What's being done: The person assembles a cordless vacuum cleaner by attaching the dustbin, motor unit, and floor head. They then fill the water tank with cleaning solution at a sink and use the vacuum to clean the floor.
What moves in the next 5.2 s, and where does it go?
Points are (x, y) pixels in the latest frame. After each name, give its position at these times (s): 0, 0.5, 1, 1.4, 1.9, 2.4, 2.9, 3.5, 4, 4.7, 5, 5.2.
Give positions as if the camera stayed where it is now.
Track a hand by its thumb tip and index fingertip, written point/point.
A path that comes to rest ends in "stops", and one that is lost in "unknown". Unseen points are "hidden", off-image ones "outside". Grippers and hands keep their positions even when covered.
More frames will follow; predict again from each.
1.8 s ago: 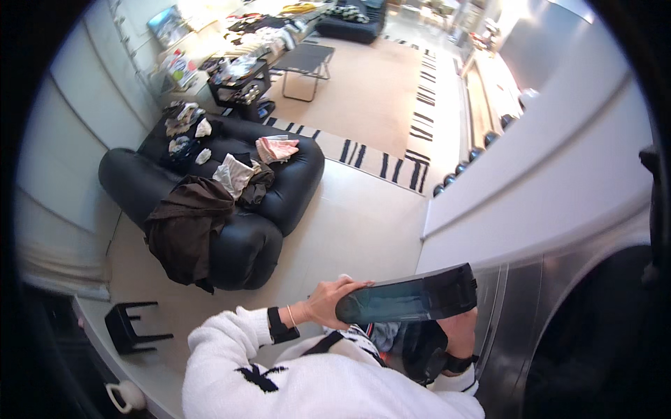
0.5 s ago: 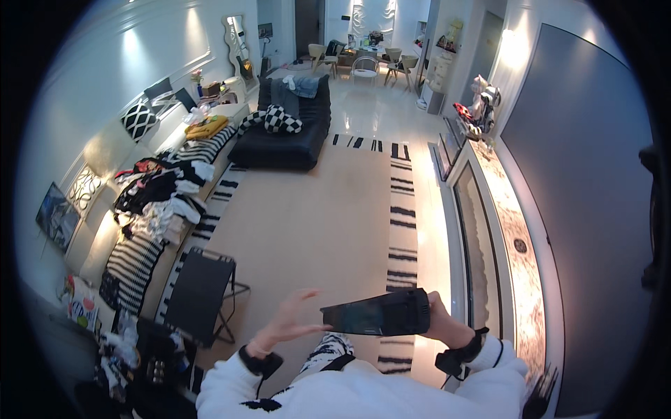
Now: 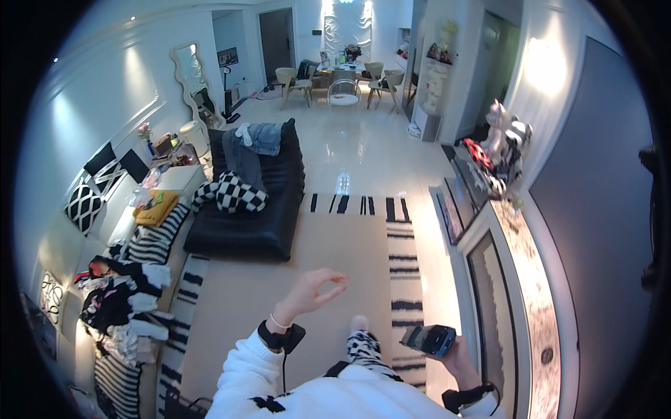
dark translucent water tank: (430, 339) (357, 145) (341, 103) (304, 83) (284, 77) (257, 71) (238, 77) (224, 93) (226, 100) stops
left hand: (339, 292)/(339, 280) (284, 166)/(284, 166) (310, 92)/(310, 91) (263, 102)/(261, 102) (255, 71)/(253, 70) (229, 72)/(226, 73) (225, 69)/(225, 71) (233, 70)/(236, 71) (242, 68)/(243, 69) stops
right hand: (452, 333)/(434, 328) (377, 137)/(364, 140) (346, 98)/(342, 103) (312, 77)/(306, 81) (288, 72)/(284, 76) (260, 67)/(257, 71) (237, 75)/(237, 77) (221, 93)/(222, 94) (223, 99)/(224, 103) (224, 101)/(224, 104) stops

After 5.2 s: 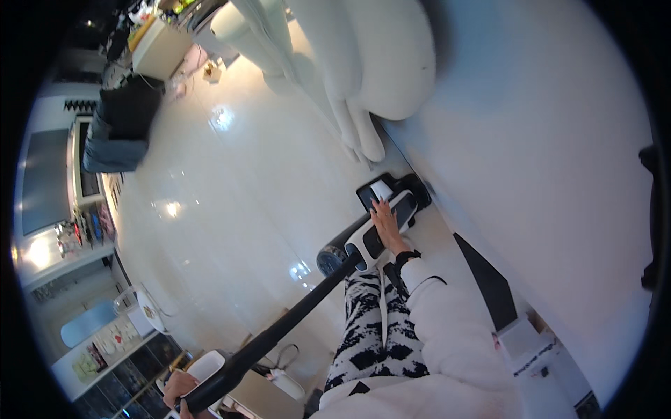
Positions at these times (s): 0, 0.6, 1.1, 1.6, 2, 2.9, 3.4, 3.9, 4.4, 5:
dark translucent water tank: (389, 222) (350, 297) hidden hidden hidden hidden hidden hidden hidden hidden
black and white cordless vacuum cleaner: (356, 242) (365, 229) (374, 242) (403, 325) (426, 351) (430, 357) (404, 357) (401, 347) (401, 345) (409, 350)
left hand: (185, 404)/(191, 391) (223, 363)/(202, 362) outside outside outside outside outside outside outside/(384, 413) outside
right hand: (372, 214)/(375, 199) (208, 378)/(209, 360) outside outside outside outside outside outside outside outside

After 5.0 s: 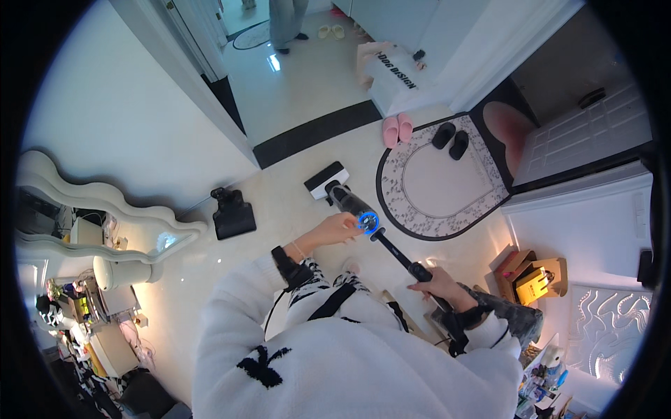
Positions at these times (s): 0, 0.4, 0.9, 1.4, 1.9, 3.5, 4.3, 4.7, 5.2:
black and white cordless vacuum cleaner: (358, 211) (369, 213) (358, 177) (305, 101) (276, 45) (171, 69) (162, 80) (177, 57) (173, 68)
left hand: (361, 230)/(357, 226) (406, 268)/(390, 274) (405, 223)/(399, 233) (327, 126)/(331, 134) (312, 48)/(318, 55) (189, 52)/(195, 52) (183, 59)/(187, 60) (194, 37)/(200, 37) (190, 45)/(195, 44)
right hand: (409, 287)/(420, 289) (415, 281)/(423, 284) (380, 235)/(379, 236) (317, 140)/(321, 139) (308, 54)/(307, 54) (194, 54)/(195, 54) (187, 63)/(186, 63) (198, 41)/(201, 40) (194, 46)/(196, 45)

